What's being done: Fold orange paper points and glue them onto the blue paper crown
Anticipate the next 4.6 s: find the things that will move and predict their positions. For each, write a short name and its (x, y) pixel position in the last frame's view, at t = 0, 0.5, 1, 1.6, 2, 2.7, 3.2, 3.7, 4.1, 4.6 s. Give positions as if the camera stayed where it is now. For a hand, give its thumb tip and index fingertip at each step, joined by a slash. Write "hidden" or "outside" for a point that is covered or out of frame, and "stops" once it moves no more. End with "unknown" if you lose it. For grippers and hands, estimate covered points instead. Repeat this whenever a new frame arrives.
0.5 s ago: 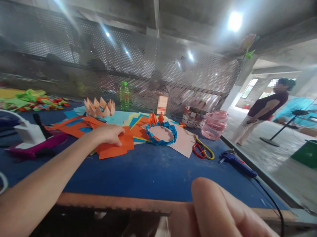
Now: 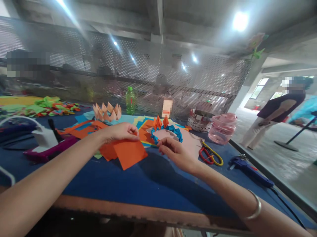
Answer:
orange paper square: (130, 153) (154, 161) (153, 160) (153, 161) (153, 161) (154, 153) (154, 151) (155, 145) (156, 150) (159, 148)
left hand: (141, 141)/(135, 140) (163, 146)/(155, 147) (162, 146)/(155, 147) (158, 148)/(154, 149) (159, 151)/(155, 150) (157, 148)/(156, 146) (158, 146)/(156, 144) (159, 148)/(158, 142) (161, 153)/(162, 149) (163, 153)/(163, 153)
right hand: (159, 146)/(159, 149) (168, 144)/(167, 144) (165, 140)/(164, 132) (180, 135)/(175, 134) (179, 135)/(174, 134) (173, 147)/(167, 143) (170, 156)/(163, 144) (161, 150)/(166, 152) (162, 149)/(170, 152) (164, 147)/(171, 150)

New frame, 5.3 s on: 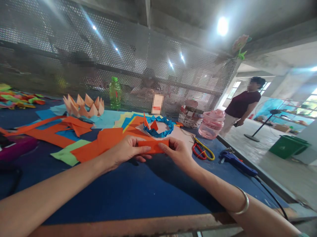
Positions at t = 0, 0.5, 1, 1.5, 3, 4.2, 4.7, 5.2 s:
left hand: (157, 150)/(154, 150) (157, 149)/(154, 149) (157, 149)/(155, 148) (157, 150)/(156, 148) (155, 154)/(153, 148) (153, 151)/(150, 145) (155, 158)/(152, 152) (155, 158)/(152, 150)
right hand: (158, 143)/(161, 147) (158, 143)/(162, 149) (154, 152)/(157, 146) (154, 152)/(160, 145) (154, 152)/(159, 143) (157, 150)/(160, 142) (154, 158)/(156, 144) (154, 157)/(156, 143)

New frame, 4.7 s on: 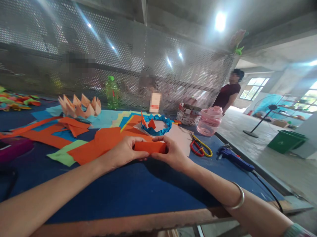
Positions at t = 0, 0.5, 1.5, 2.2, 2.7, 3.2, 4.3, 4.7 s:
left hand: (152, 156)/(150, 150) (152, 156)/(149, 149) (150, 153)/(149, 143) (150, 151)/(148, 143) (149, 149)/(147, 144) (148, 148)/(146, 144) (151, 154)/(150, 139) (152, 154)/(151, 137)
right hand: (152, 156)/(153, 142) (152, 155)/(153, 142) (154, 152)/(155, 140) (155, 151)/(156, 140) (155, 150)/(157, 139) (155, 150)/(157, 139) (153, 153)/(154, 140) (152, 155)/(153, 142)

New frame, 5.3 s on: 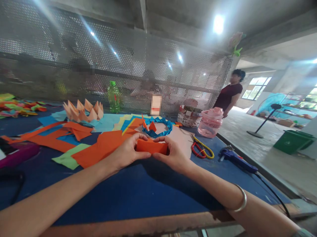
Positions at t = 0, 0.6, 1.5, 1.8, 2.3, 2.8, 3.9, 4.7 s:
orange paper square: (152, 147) (153, 145) (151, 141) (151, 141) (146, 145) (149, 145) (150, 141) (150, 140)
left hand: (151, 154)/(147, 141) (148, 153)/(143, 140) (144, 148)/(141, 140) (148, 149)/(145, 139) (151, 153)/(148, 144) (152, 152)/(149, 144) (147, 148)/(144, 139) (144, 146)/(138, 139)
right hand: (154, 155)/(154, 143) (155, 152)/(157, 140) (161, 146)/(161, 138) (162, 147)/(161, 137) (153, 154)/(155, 141) (154, 154)/(156, 141) (161, 147)/(161, 137) (162, 145)/(163, 136)

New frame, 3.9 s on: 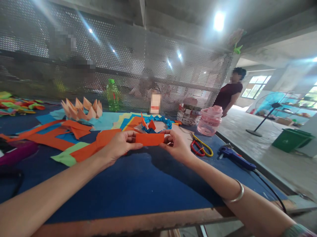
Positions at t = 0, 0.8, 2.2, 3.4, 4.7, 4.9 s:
orange paper square: (150, 139) (150, 138) (148, 147) (148, 142) (151, 139) (152, 140)
left hand: (146, 146)/(144, 137) (143, 144)/(137, 137) (150, 152)/(153, 146) (148, 153)/(152, 142) (152, 155)/(154, 144) (152, 155)/(154, 145)
right hand: (160, 145)/(160, 135) (161, 143)/(163, 134) (167, 144)/(157, 136) (150, 157)/(149, 155) (155, 148)/(157, 149) (155, 148)/(158, 148)

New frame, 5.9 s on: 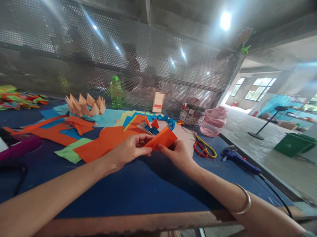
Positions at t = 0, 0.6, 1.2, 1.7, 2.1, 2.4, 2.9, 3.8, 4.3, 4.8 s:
orange paper square: (161, 140) (153, 134) (155, 136) stops
left hand: (157, 151)/(158, 142) (156, 148)/(155, 143) (158, 152)/(157, 147) (160, 155)/(159, 147) (157, 154)/(160, 147) (160, 154)/(160, 149) stops
right hand: (157, 146)/(160, 149) (158, 146)/(162, 135) (157, 145)/(161, 149) (159, 146)/(163, 150) (159, 146)/(162, 150) (159, 146)/(163, 150) (158, 148)/(162, 151) (158, 147)/(162, 151) (157, 147)/(163, 140) (162, 145)/(165, 137)

